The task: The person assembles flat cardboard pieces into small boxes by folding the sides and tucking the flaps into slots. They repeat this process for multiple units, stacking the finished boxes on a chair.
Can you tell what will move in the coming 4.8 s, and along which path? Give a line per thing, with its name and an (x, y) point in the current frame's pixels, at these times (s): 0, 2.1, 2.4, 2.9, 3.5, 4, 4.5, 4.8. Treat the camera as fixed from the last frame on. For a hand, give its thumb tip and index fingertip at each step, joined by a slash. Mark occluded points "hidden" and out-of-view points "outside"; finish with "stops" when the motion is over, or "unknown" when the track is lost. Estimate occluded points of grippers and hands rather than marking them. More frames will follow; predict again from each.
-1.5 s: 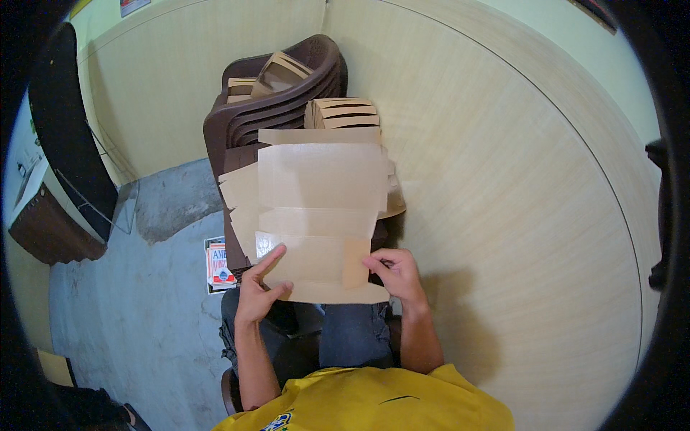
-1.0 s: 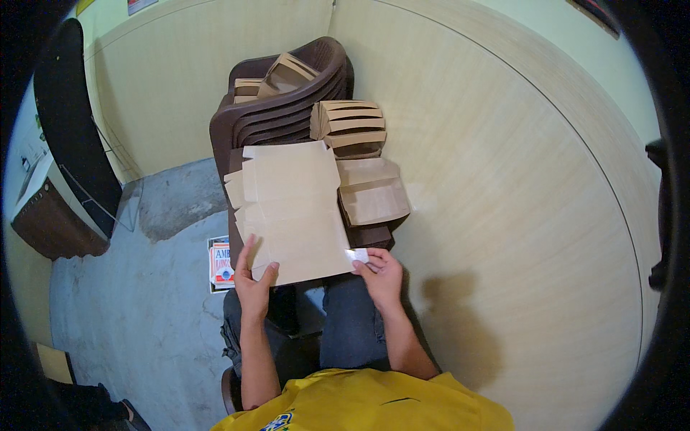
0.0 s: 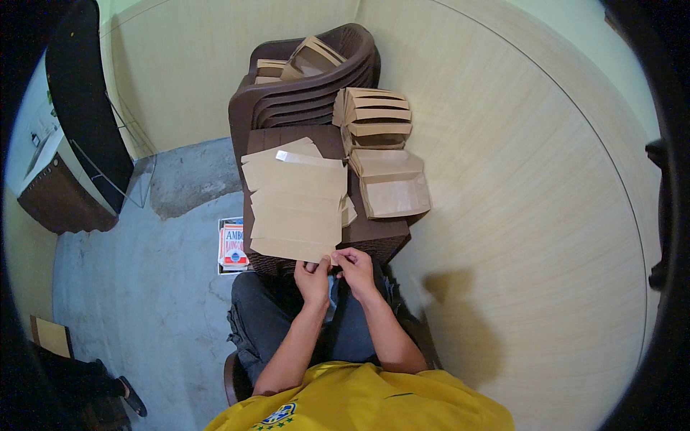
brown cardboard box blank: (300, 207) (288, 248) stops
left hand: (326, 256)/(314, 248) (350, 255)/(352, 245) (352, 265)/(354, 249) (350, 261)/(346, 248) (340, 242)/(335, 231) (339, 233)/(336, 221) (340, 232)/(336, 221) (346, 227)/(331, 216)
right hand: (334, 254)/(332, 256) (351, 251)/(352, 239) (359, 255)/(357, 236) (359, 257)/(357, 244) (348, 231)/(355, 225) (343, 234)/(357, 224) (355, 223)/(359, 222) (360, 245)/(361, 250)

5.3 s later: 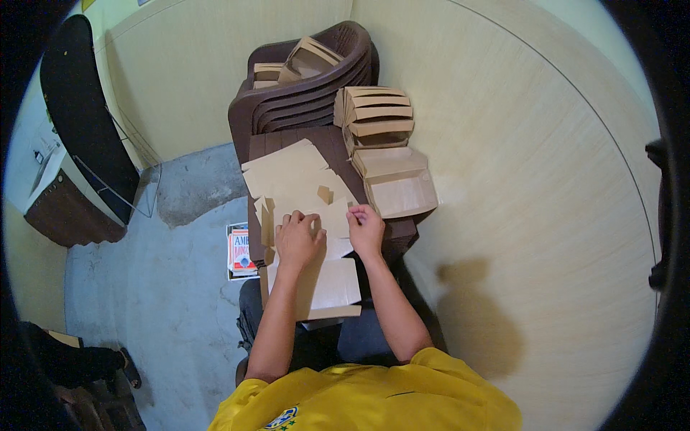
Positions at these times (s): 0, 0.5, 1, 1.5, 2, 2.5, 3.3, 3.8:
brown cardboard box blank: (310, 254) (307, 224) (302, 228) (308, 227) (309, 228) (307, 220) (302, 216) (302, 217)
left hand: (319, 232)/(315, 218) (316, 202)/(316, 192) (313, 202)/(312, 187) (317, 202)/(313, 185) (319, 203)/(313, 184) (307, 197)/(303, 186) (323, 219)/(310, 199) (326, 221)/(308, 198)
right hand: (348, 213)/(352, 210) (321, 198)/(334, 179) (307, 232)/(329, 199) (303, 209)/(324, 183) (306, 198)/(323, 179) (336, 225)/(350, 206) (325, 207)/(339, 194) (327, 203)/(331, 197)

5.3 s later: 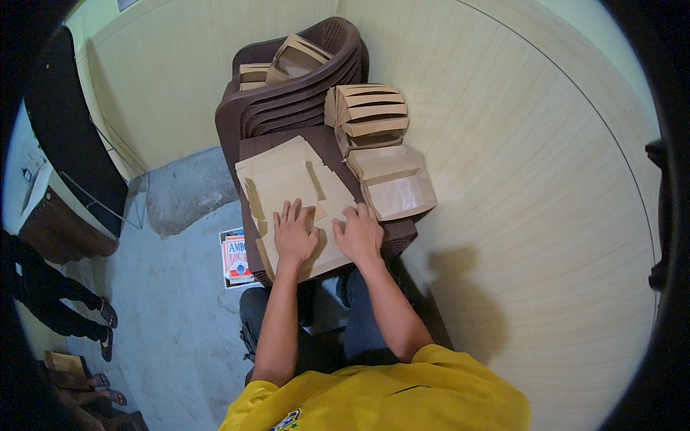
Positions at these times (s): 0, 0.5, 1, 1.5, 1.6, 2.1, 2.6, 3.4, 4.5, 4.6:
brown cardboard box blank: (295, 219) (290, 200) (292, 202) (292, 201) (292, 202) (292, 200) (293, 199) (292, 200) (281, 223) (279, 224)
left hand: (315, 228)/(310, 208) (318, 213)/(320, 197) (323, 208)/(320, 196) (322, 209)/(320, 197) (322, 209)/(320, 197) (327, 209)/(318, 193) (336, 220)/(320, 186) (332, 216)/(315, 181) (271, 226)/(273, 232) (277, 222)/(275, 226)
right hand: (331, 225)/(346, 213) (338, 211)/(341, 201) (323, 246)/(343, 213) (315, 224)/(347, 194) (321, 240)/(349, 208) (351, 207)/(356, 197) (347, 226)/(352, 215) (338, 230)/(344, 223) (347, 234)/(328, 219) (344, 238)/(328, 223)

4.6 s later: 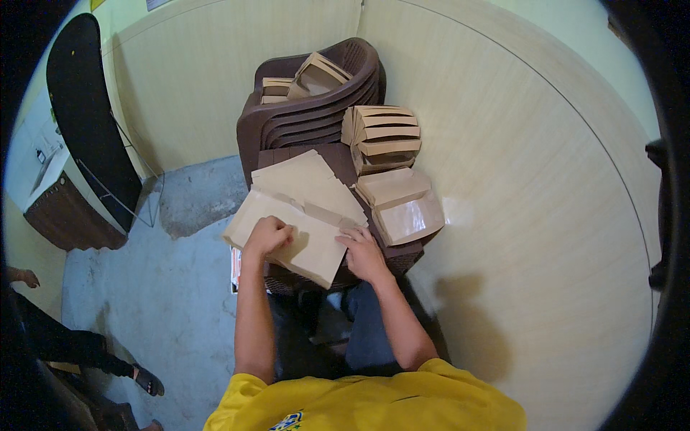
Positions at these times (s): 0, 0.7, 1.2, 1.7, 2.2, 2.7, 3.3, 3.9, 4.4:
brown cardboard box blank: (291, 234) (303, 221) (301, 226) (301, 223) (298, 223) (299, 223) (300, 229) (298, 232) (294, 226)
left hand: (290, 232)/(288, 236) (341, 263)/(337, 255) (323, 249)/(321, 240) (325, 252)/(326, 247) (325, 252)/(327, 254) (328, 253)/(327, 249) (329, 248)/(330, 247) (327, 250)/(327, 246) (332, 265)/(317, 252)
right hand: (353, 252)/(339, 237) (349, 239)/(352, 237) (345, 240)/(345, 235) (335, 246)/(339, 236) (334, 246)/(337, 239) (331, 248)/(331, 244) (336, 250)/(335, 245) (329, 250)/(333, 246) (347, 238)/(348, 224)

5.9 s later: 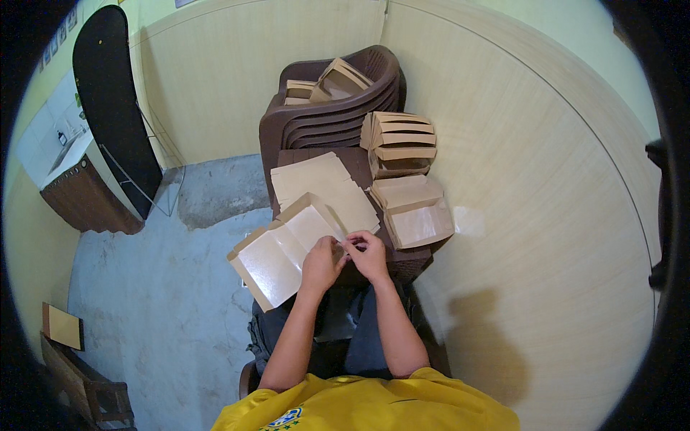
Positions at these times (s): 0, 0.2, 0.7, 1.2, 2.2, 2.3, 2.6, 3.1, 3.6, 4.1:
brown cardboard box blank: (288, 250) (285, 251) (291, 256) (295, 262) (307, 277) (307, 274) (306, 276) (310, 277) (321, 287) (318, 255)
left hand: (344, 255)/(336, 242) (343, 253)/(333, 240) (352, 240)/(345, 239) (352, 232)/(342, 235) (340, 241)/(341, 236) (340, 241)/(341, 235) (340, 241)/(341, 236) (345, 243)/(345, 236) (341, 239)/(340, 233) (356, 261)/(348, 255)
right hand: (342, 244)/(347, 239) (340, 245)/(345, 237) (351, 244)/(353, 240) (352, 247)/(354, 242) (352, 245)/(357, 238) (352, 244)/(357, 238) (351, 245)/(355, 238) (348, 244)/(349, 238) (347, 255)/(346, 230) (360, 238)/(364, 234)

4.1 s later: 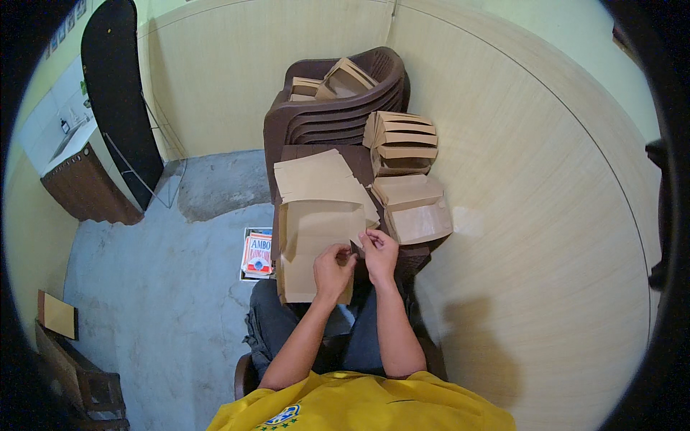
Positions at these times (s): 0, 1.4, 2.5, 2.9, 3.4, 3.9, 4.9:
brown cardboard box blank: (318, 249) (309, 240) (327, 224) (324, 232) (304, 240) (306, 244) (309, 233)
left hand: (356, 256)/(348, 249) (348, 243)/(348, 234) (334, 266)/(340, 268) (322, 251)/(325, 247) (334, 230)/(336, 230) (340, 238)/(342, 237) (344, 237)/(347, 232)
right hand: (360, 233)/(364, 230) (351, 242)/(355, 227) (377, 223)/(392, 205) (379, 230)/(383, 225) (345, 248)/(353, 243) (351, 240)/(352, 237) (356, 239)/(366, 228)

